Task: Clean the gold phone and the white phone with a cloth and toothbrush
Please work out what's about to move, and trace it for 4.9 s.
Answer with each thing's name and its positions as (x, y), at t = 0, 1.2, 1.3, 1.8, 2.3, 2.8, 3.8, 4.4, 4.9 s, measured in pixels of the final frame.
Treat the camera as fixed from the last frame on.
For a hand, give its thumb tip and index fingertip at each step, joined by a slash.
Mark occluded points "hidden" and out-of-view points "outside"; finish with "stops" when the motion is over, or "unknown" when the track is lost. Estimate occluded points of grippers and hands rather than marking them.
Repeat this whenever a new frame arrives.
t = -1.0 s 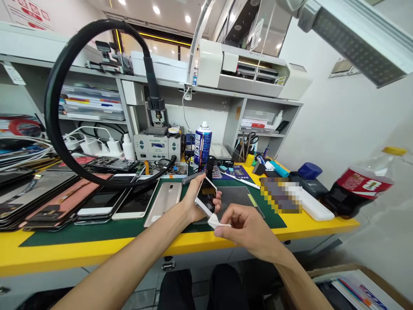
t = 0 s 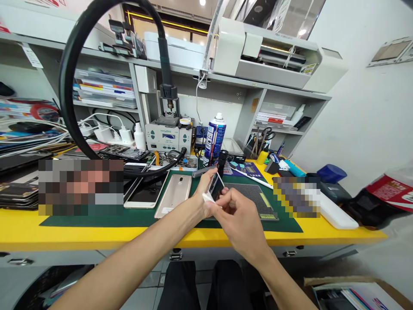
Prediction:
white phone: (216, 188) (222, 185) (221, 183) (221, 183) (228, 186) (230, 192) (226, 189) (227, 183) (228, 193)
small white cloth: (208, 198) (232, 203) (221, 202) (229, 199) (236, 204) (246, 167) (234, 168) (211, 205) (225, 155)
left hand: (216, 169)/(222, 182) (213, 159)/(239, 167) (210, 158)/(237, 167) (209, 157)/(238, 167) (219, 159)/(244, 176) (225, 164)/(246, 181) (219, 162)/(230, 163) (219, 159)/(240, 166) (221, 161)/(244, 175)
right hand: (209, 203)/(219, 212) (230, 203)/(227, 219) (220, 203)/(224, 212) (226, 206)/(224, 214) (233, 206)/(236, 199) (244, 168)/(238, 161) (233, 169)/(247, 187) (210, 212)/(232, 167) (225, 156)/(233, 165)

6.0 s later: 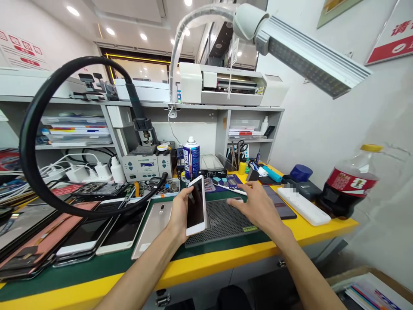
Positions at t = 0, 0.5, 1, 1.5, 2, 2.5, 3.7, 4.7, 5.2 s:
white phone: hidden (210, 201) (206, 219) (208, 224) (211, 222) (210, 224) (211, 223) (222, 215) (221, 219)
right hand: (229, 198)/(234, 189) (225, 211)/(218, 207) (225, 224)/(217, 215) (230, 231)/(220, 222) (243, 226)/(227, 221) (245, 231)/(228, 226) (218, 217)/(217, 210) (210, 224)/(224, 217) (215, 218)/(217, 211)

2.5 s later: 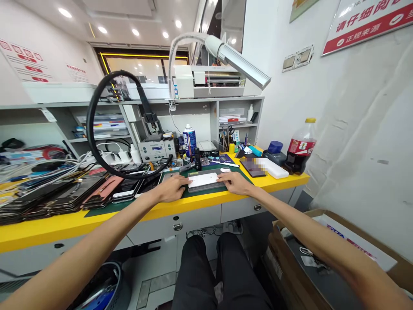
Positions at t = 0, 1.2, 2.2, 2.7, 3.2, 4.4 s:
white phone: (203, 179) (204, 178) (211, 174) (211, 176) (213, 176) (203, 177)
left hand: (184, 188)/(192, 182) (197, 186)/(198, 177) (190, 180)/(195, 179) (199, 188)/(207, 179) (203, 190)/(210, 179) (207, 178)/(204, 173)
right hand: (226, 182)/(215, 181) (208, 174)/(208, 171) (203, 178)/(213, 176) (207, 177)/(209, 174) (233, 181)/(220, 180) (210, 169)/(210, 165)

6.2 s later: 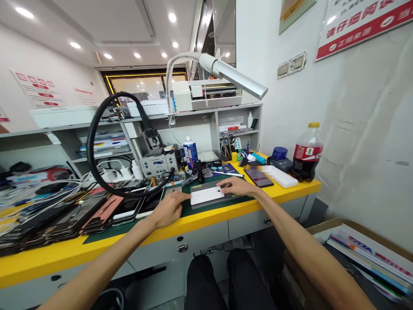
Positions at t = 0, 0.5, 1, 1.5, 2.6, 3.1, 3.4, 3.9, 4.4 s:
left hand: (178, 206)/(193, 198) (181, 209)/(193, 200) (188, 207)/(194, 199) (188, 211)/(195, 204) (191, 211)/(198, 206) (200, 206)/(201, 200) (202, 206)/(201, 196) (201, 206)/(202, 194) (185, 192)/(193, 187)
right hand: (220, 191)/(216, 187) (219, 191)/(217, 192) (221, 200)/(217, 192) (222, 201)/(217, 194) (216, 191)/(215, 188) (214, 193)/(214, 192) (218, 205)/(212, 190) (212, 193)/(213, 192) (203, 190)/(206, 193)

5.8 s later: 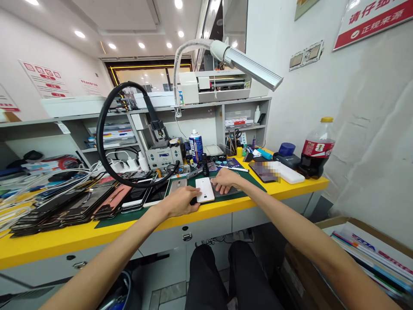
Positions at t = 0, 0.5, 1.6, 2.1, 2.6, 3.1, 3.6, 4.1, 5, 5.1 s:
white phone: (205, 189) (204, 189) (204, 187) (203, 180) (202, 178) (201, 166) (197, 166) (193, 167) (192, 170) (192, 171)
left hand: (198, 204)/(202, 195) (200, 205)/(203, 196) (197, 198)/(202, 190) (197, 186)/(202, 180) (196, 182)/(202, 178) (196, 166)/(199, 164) (195, 152)/(201, 159) (193, 153)/(197, 163) (193, 154)/(195, 166) (193, 154)/(195, 166)
right hand: (209, 182)/(215, 188) (208, 198)/(206, 194) (216, 201)/(205, 189) (209, 182)/(204, 179) (208, 180)/(203, 178) (204, 169)/(205, 175) (212, 167)/(209, 162) (238, 127)/(234, 138) (235, 137)/(232, 141) (233, 136)/(233, 139)

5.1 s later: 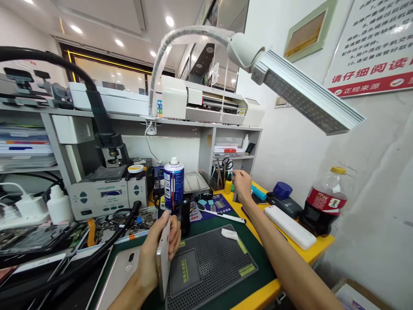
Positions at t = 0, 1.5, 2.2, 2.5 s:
white phone: (164, 258) (166, 253) (171, 250) (175, 262)
metal tweezers: (235, 191) (216, 223) (221, 192) (216, 226)
left hand: (170, 211)/(172, 241) (172, 209)/(173, 241) (166, 214)/(174, 243) (167, 223)/(175, 253)
right hand: (227, 170)/(224, 172) (212, 224)/(221, 231) (201, 200)/(193, 208) (200, 233)/(190, 234)

